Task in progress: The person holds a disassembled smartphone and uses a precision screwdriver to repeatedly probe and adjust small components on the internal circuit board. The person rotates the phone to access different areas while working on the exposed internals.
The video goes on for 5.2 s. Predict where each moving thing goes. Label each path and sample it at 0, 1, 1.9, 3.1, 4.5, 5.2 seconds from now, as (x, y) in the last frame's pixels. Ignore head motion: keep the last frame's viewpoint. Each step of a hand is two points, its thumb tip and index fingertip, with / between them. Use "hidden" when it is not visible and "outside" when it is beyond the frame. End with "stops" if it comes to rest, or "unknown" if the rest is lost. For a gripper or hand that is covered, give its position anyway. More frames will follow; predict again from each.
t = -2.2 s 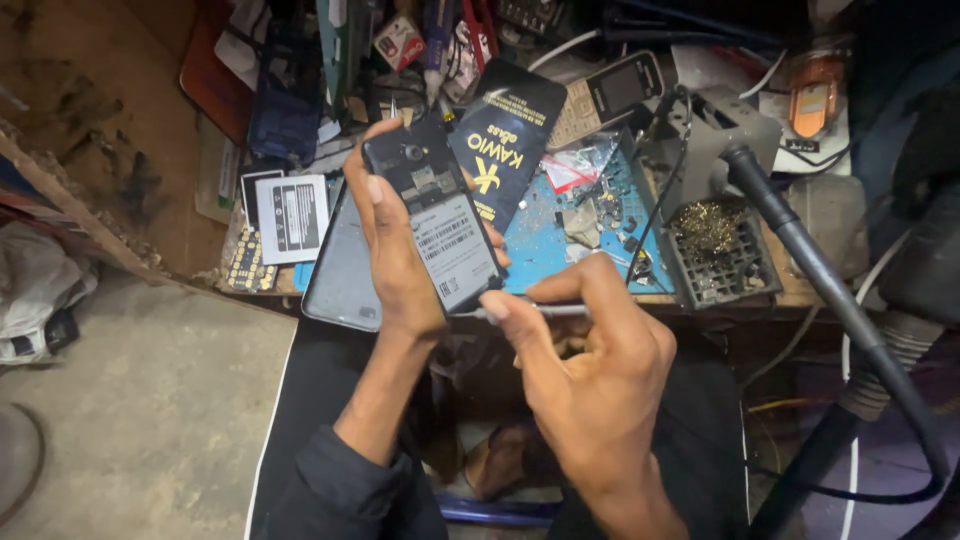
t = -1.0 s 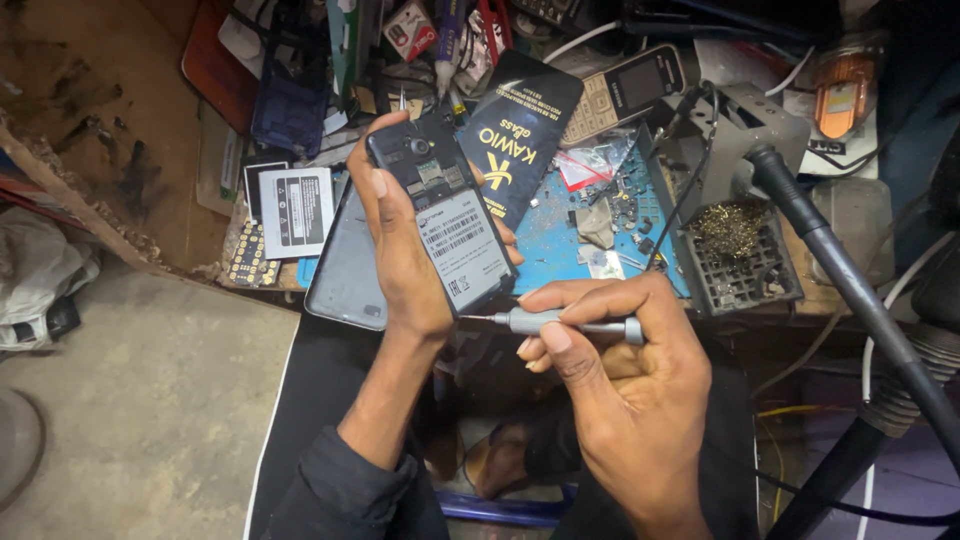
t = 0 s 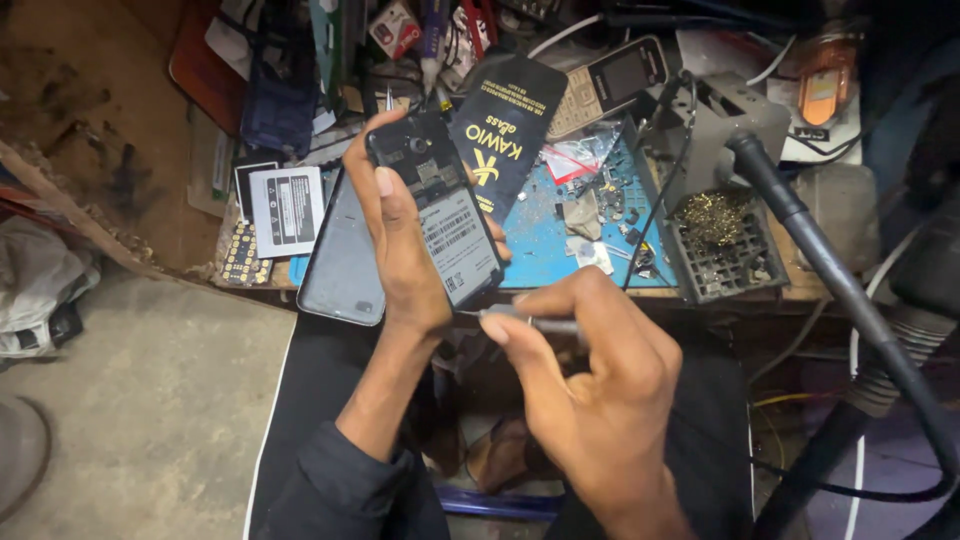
black smartphone with back cover removed: (435, 210) (436, 212) (429, 194) stops
silver precision screwdriver: (534, 322) (543, 323) (520, 326) (508, 333) (513, 329) (538, 313)
left hand: (374, 176)/(402, 115) (383, 178)/(398, 119) (362, 154)/(404, 94) (368, 150)/(408, 98) (368, 143)/(409, 93) (354, 140)/(400, 90)
right hand: (500, 314)/(534, 301) (528, 324)/(548, 320) (526, 334)/(524, 325) (495, 326)/(516, 330) (503, 327)/(508, 318) (530, 292)/(544, 301)

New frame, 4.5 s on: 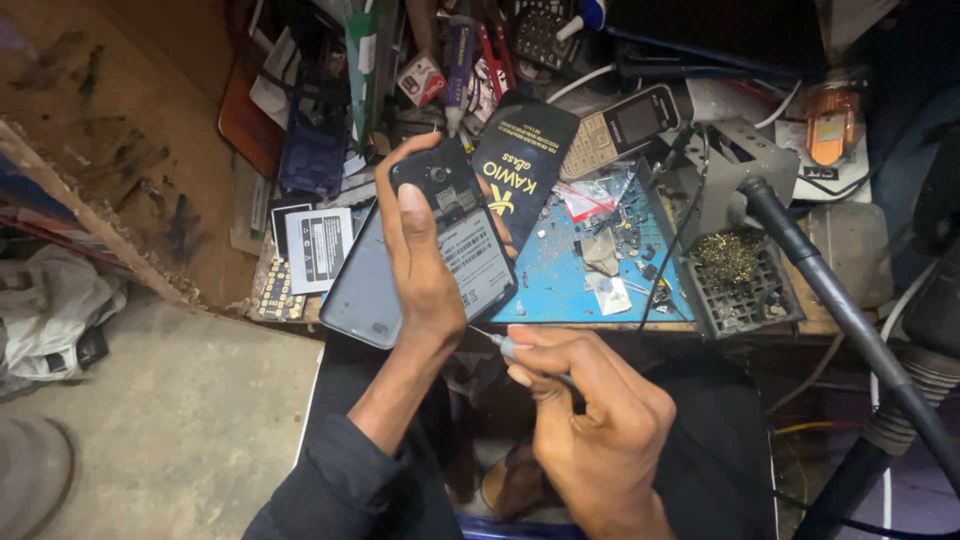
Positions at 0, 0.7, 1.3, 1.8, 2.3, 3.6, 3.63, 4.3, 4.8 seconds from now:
black smartphone with back cover removed: (454, 233) (451, 235) (438, 234) (464, 260) (460, 269) stops
silver precision screwdriver: (534, 361) (558, 345) (723, 361) (728, 435) (678, 387) (660, 392) (656, 391) (608, 373) (583, 376)
left hand: (400, 190)/(435, 139) (386, 186)/(426, 137) (357, 185)/(416, 133) (393, 212)/(449, 161) (396, 222)/(454, 175) (399, 210)/(457, 173) (398, 210)/(456, 172) (382, 214)/(442, 172) (380, 214)/(443, 172)
right hand: (524, 358)/(530, 351) (550, 325)/(563, 333) (693, 356)/(759, 337) (724, 439)/(757, 428) (671, 390)/(686, 384) (669, 402)/(677, 384) (667, 403)/(674, 382) (636, 374)/(630, 363) (607, 376)/(600, 368)

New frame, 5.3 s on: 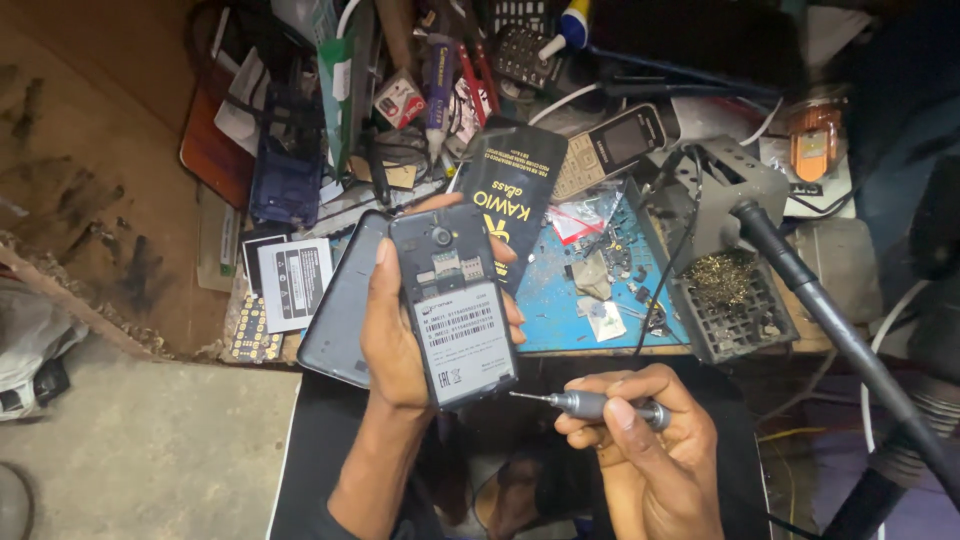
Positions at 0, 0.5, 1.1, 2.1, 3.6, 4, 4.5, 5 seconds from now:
silver precision screwdriver: (591, 407) (597, 406) (592, 407) (592, 400) (570, 401) stops
left hand: (377, 244)/(456, 201) (389, 247)/(485, 227) (385, 244)/(490, 245) (395, 237)/(473, 203) (385, 235)/(456, 198) stops
right hand: (620, 402)/(613, 397) (630, 404)/(622, 396) (624, 402)/(616, 398) (620, 400)/(614, 390) (590, 398)/(581, 389) (587, 395)/(577, 388) (586, 396)/(576, 387) (583, 401)/(582, 389)

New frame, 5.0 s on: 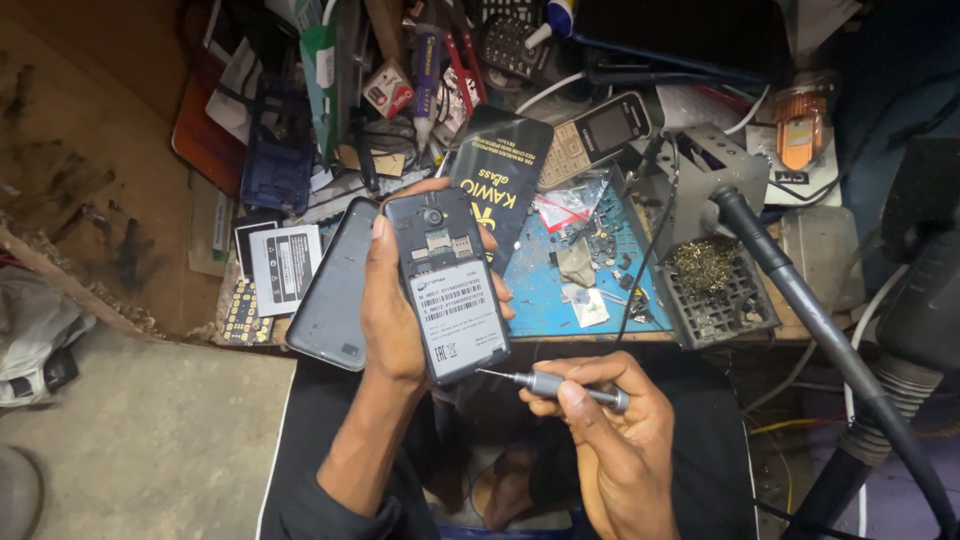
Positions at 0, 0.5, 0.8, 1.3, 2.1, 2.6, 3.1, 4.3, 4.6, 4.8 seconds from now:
silver precision screwdriver: (554, 386) (559, 391) (561, 394) (562, 392) (562, 388) (554, 387) (555, 387) (560, 397) (565, 404) (573, 403)
right hand: (568, 388)/(568, 377) (569, 394)/(571, 383) (569, 394)/(570, 385) (589, 379)/(569, 379) (577, 387)/(559, 388) (566, 387)/(551, 379) (565, 388)/(553, 375) (561, 395)/(559, 386) (556, 401)/(567, 388) (565, 398)/(572, 382)

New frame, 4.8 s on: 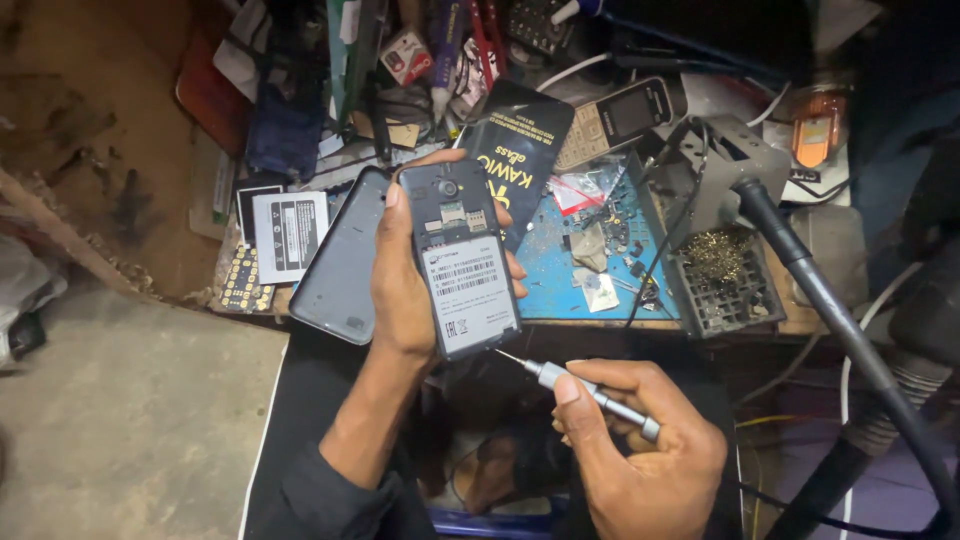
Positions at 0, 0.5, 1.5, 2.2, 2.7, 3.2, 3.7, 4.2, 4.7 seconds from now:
black smartphone with back cover removed: (459, 258) (462, 258) (462, 257) (466, 259) (473, 256) (476, 255) (474, 255) (458, 235) (456, 237)
silver precision screwdriver: (578, 388) (586, 394) (575, 392) (575, 391) (555, 365) (561, 355) (561, 364) (555, 358) (558, 344)
left hand: (381, 188)/(458, 154) (386, 189)/(462, 154) (385, 187)/(463, 154) (396, 187)/(470, 157) (411, 190)/(478, 158) (411, 190)/(478, 158) (411, 188)/(476, 153) (396, 168)/(454, 136) (394, 174)/(451, 139)
right hand: (570, 383)/(577, 368) (581, 394)/(585, 380) (569, 394)/(577, 377) (560, 383)/(574, 369) (544, 370)/(547, 356) (540, 344)/(562, 336) (538, 355)/(557, 351) (545, 372)/(543, 348) (542, 356)/(550, 336)

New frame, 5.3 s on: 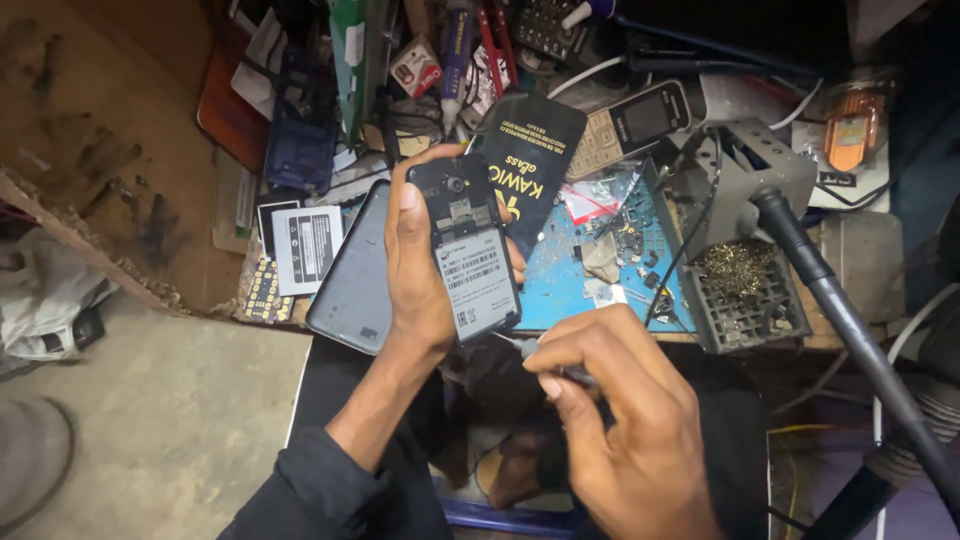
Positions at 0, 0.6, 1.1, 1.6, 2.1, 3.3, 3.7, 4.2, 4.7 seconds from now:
right hand: (550, 377)/(549, 358) (547, 352)/(558, 348) (563, 374)/(553, 352) (548, 363)/(559, 343) (543, 358)/(555, 345) (546, 369)/(548, 343) (530, 360)/(548, 345) (554, 383)/(537, 340) (531, 373)/(564, 381)

